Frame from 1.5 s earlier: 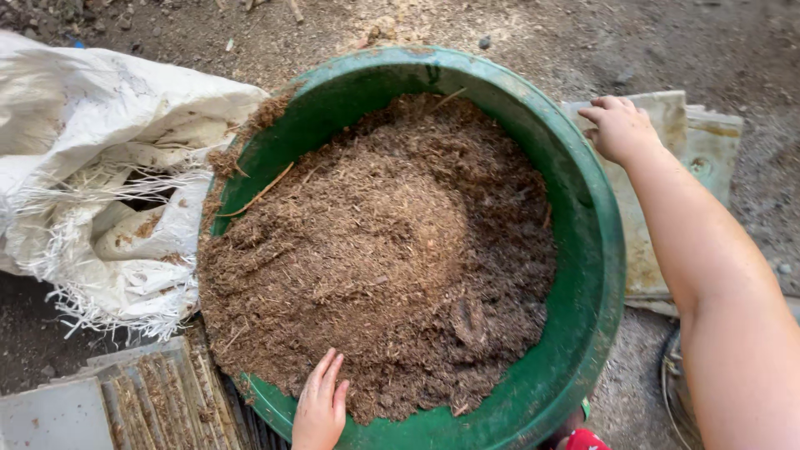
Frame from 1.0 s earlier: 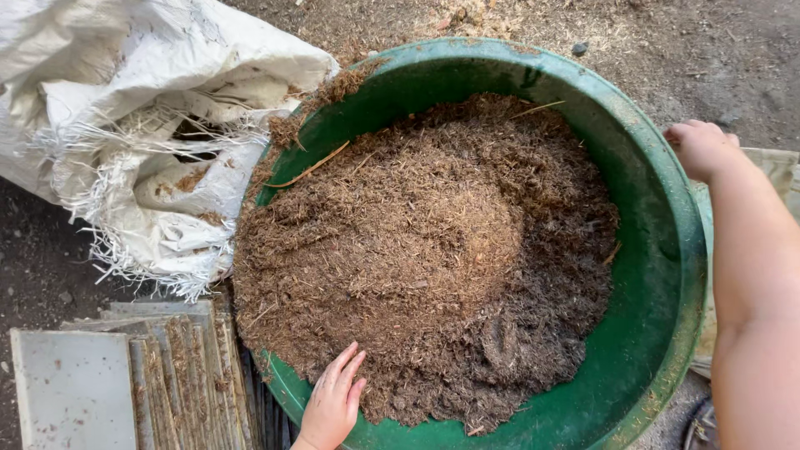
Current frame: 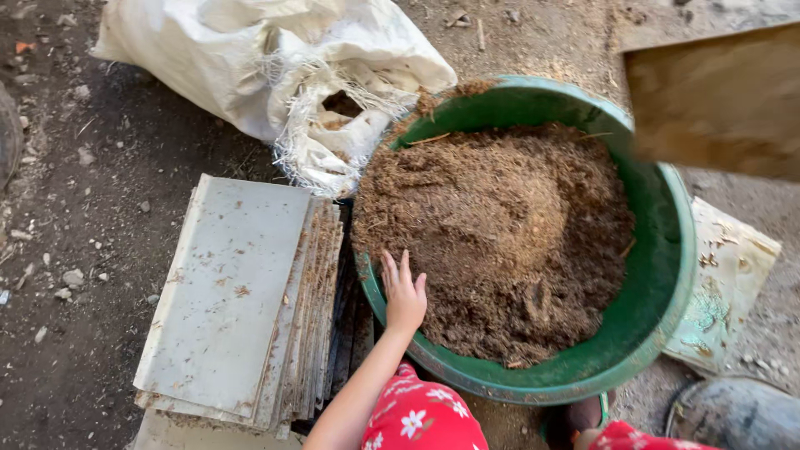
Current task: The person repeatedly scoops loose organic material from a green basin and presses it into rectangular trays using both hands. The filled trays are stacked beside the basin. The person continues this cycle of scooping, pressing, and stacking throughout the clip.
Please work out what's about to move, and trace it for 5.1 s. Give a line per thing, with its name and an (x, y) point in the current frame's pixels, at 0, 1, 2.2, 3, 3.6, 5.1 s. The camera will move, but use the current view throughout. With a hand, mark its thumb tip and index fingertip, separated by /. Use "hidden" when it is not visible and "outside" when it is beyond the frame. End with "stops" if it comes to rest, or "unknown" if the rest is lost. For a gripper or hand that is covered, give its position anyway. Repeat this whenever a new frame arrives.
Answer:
stained translucent rectangular sheet: hidden (486, 204) (493, 197) (477, 225) (487, 221) (479, 229)
clump of brown sawdust: hidden (518, 331) (461, 223) (430, 254) (418, 244) (525, 218)
left hand: (423, 274)/(403, 251) (437, 303)/(403, 279) (424, 255)/(416, 249) (406, 286)/(405, 281) (412, 285)/(409, 278) (411, 287)/(407, 292)

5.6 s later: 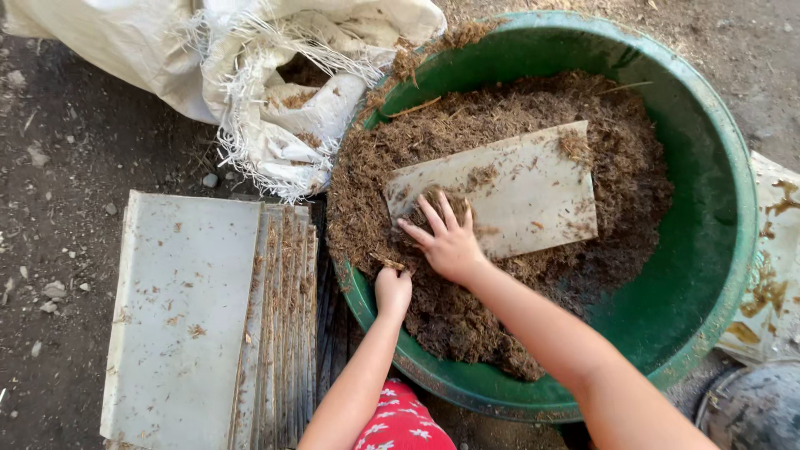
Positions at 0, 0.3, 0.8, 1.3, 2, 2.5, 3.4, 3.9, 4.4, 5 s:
stained translucent rectangular sheet: (494, 194) (481, 204) (501, 194) (502, 201) (506, 197) (512, 195) (482, 195) (480, 199) (510, 160) (467, 178)
clump of brown sawdust: (438, 215) (565, 137) (405, 214) (428, 230) (461, 255) (413, 154) (456, 240) hidden hidden hidden
left hand: (410, 267)/(406, 266) (408, 272)/(404, 276) (412, 268)/(407, 264) (408, 257)/(414, 270) (423, 270)/(424, 265) (423, 271)/(411, 271) (412, 276)/(399, 286) (405, 246)/(387, 230) (436, 157)/(430, 139) (390, 181)/(410, 179)
right hand: (428, 238)/(411, 214) (538, 142)/(546, 116) (403, 237)/(381, 213) (483, 325)/(505, 278) (430, 289)/(428, 252) (405, 179)/(393, 146) (456, 259)/(448, 237) (548, 263)/(583, 253) (424, 345)/(454, 284) (432, 329)/(450, 274)

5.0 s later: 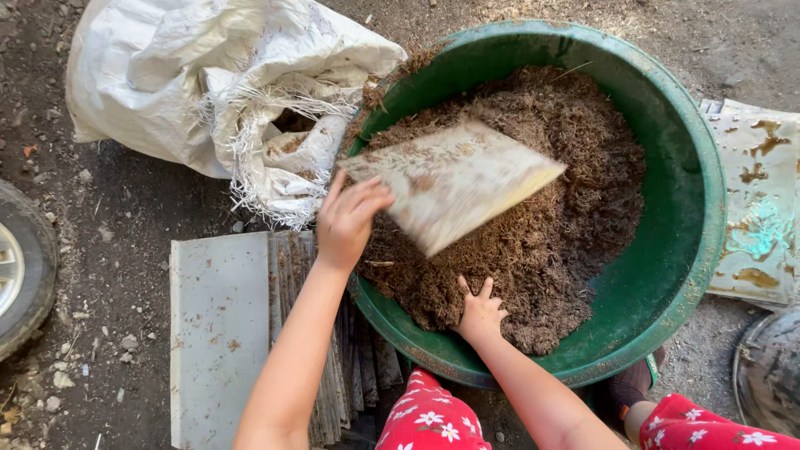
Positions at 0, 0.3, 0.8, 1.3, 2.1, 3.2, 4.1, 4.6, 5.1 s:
stained translucent rectangular sheet: (450, 181) (452, 190) (458, 189) (457, 189) (467, 192) (477, 190) (483, 193) (466, 198) (463, 200)
clump of brown sawdust: hidden hidden (466, 261) (514, 172) (575, 203) (428, 221) (457, 146) (554, 156) hidden
left hand: (371, 196)/(386, 190) (371, 265)/(359, 250) (401, 258)/(396, 253) (409, 271)/(404, 281) (409, 267)/(397, 275) (411, 266)/(404, 258) (414, 268)/(407, 268) (413, 267)/(403, 273) (406, 269)/(397, 271)
right hand: (453, 329)/(462, 274) (471, 326)/(468, 279) (448, 292)/(476, 237) (493, 199)/(483, 177) (542, 205)/(590, 194) (405, 259)/(406, 222) (434, 168)/(433, 139) (517, 153)/(543, 125) (505, 132)/(505, 101)

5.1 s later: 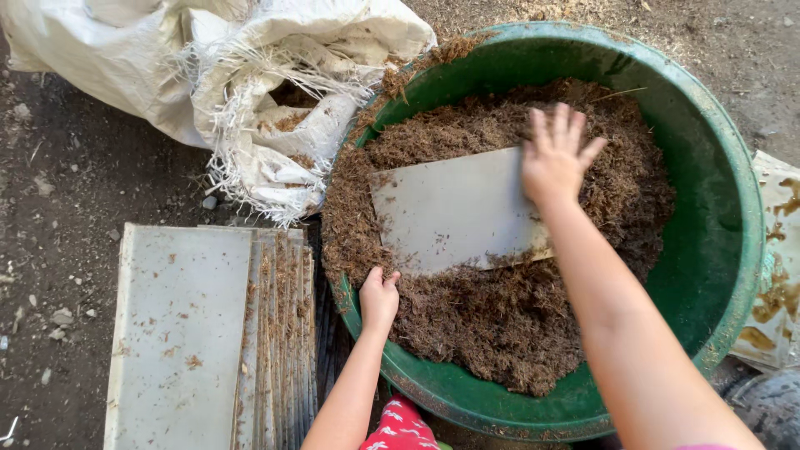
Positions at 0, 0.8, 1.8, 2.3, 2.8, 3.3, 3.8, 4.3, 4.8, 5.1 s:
stained translucent rectangular sheet: (469, 210) (488, 206) (474, 210) (488, 207) (491, 209) (501, 207) (488, 220) (496, 220) (489, 220) (482, 221)
clump of brown sawdust: hidden hidden (567, 203) (421, 224) (433, 216) (389, 191) (595, 214) (449, 172) (569, 233) (511, 204)
left hand: (395, 274)/(385, 273) (404, 261)/(390, 257) (406, 277)/(397, 271) (406, 273)/(396, 263) (412, 275)/(405, 266) (413, 285)/(402, 280) (415, 280)/(407, 287) (407, 275)/(400, 272) (408, 280)/(402, 275) (407, 285)/(399, 278)
right hand: (527, 144)/(534, 110) (531, 292)/(557, 275) (523, 214)/(538, 187) (414, 250)/(394, 232) (432, 227)/(410, 207) (384, 214)/(364, 191) (552, 207)/(578, 184) (409, 208)/(424, 167) (530, 245)/(538, 223) (477, 217)/(491, 187)

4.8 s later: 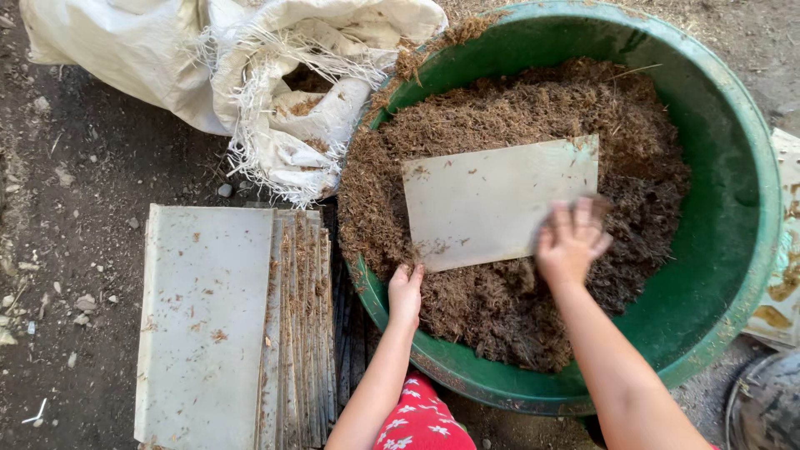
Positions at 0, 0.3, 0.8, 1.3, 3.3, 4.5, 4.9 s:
stained translucent rectangular sheet: (500, 204) (493, 204) (501, 217) (518, 193) (236, 438) hidden hidden
glossy sheet with brown oily stains: (782, 262) (782, 262) (782, 262) (782, 262) hidden (799, 247) outside
clump of brown sawdust: (581, 215) (523, 186) hidden hidden hidden hidden hidden
left hand: (420, 264)/(413, 260) (419, 269)/(410, 263) (419, 265)/(405, 256) (449, 176)/(440, 173) outside/(300, 444) (414, 258)/(410, 234) (408, 250)/(400, 229)
right hand: (542, 228)/(549, 205) (489, 199)/(503, 169) (581, 202)/(607, 181) (614, 228)/(618, 195) unknown

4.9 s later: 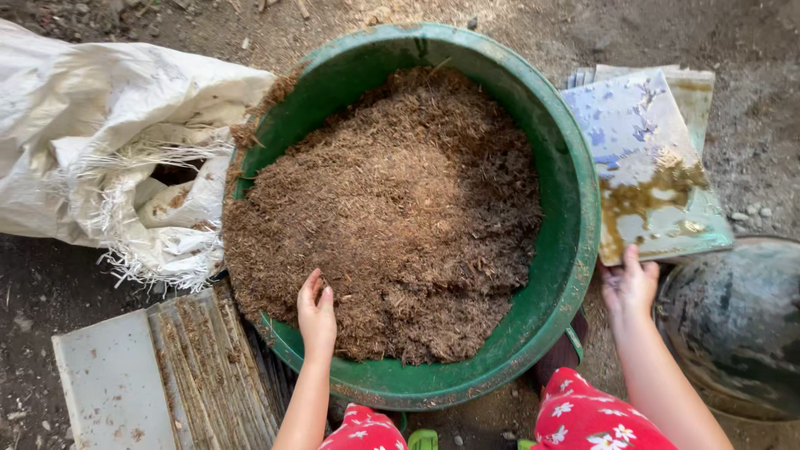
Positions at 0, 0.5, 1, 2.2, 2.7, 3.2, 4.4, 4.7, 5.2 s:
glossy sheet with brown oily stains: (644, 169) hidden hidden (369, 160) (368, 161) (371, 159) (393, 171) (393, 171) (385, 167)
glossy translucent rectangular sheet: hidden hidden hidden hidden hidden hidden (316, 167) (316, 167) (316, 150)
clump of brown sawdust: hidden hidden hidden hidden hidden hidden hidden (415, 269) (410, 162)
left hand: (328, 288)/(317, 271) (347, 265)/(307, 243) (367, 275)/(330, 253) (328, 247)/(321, 239) (326, 243)/(316, 235) (327, 243)/(316, 234) (330, 251)/(315, 245) (274, 183)/(281, 185) (268, 158)/(277, 157)

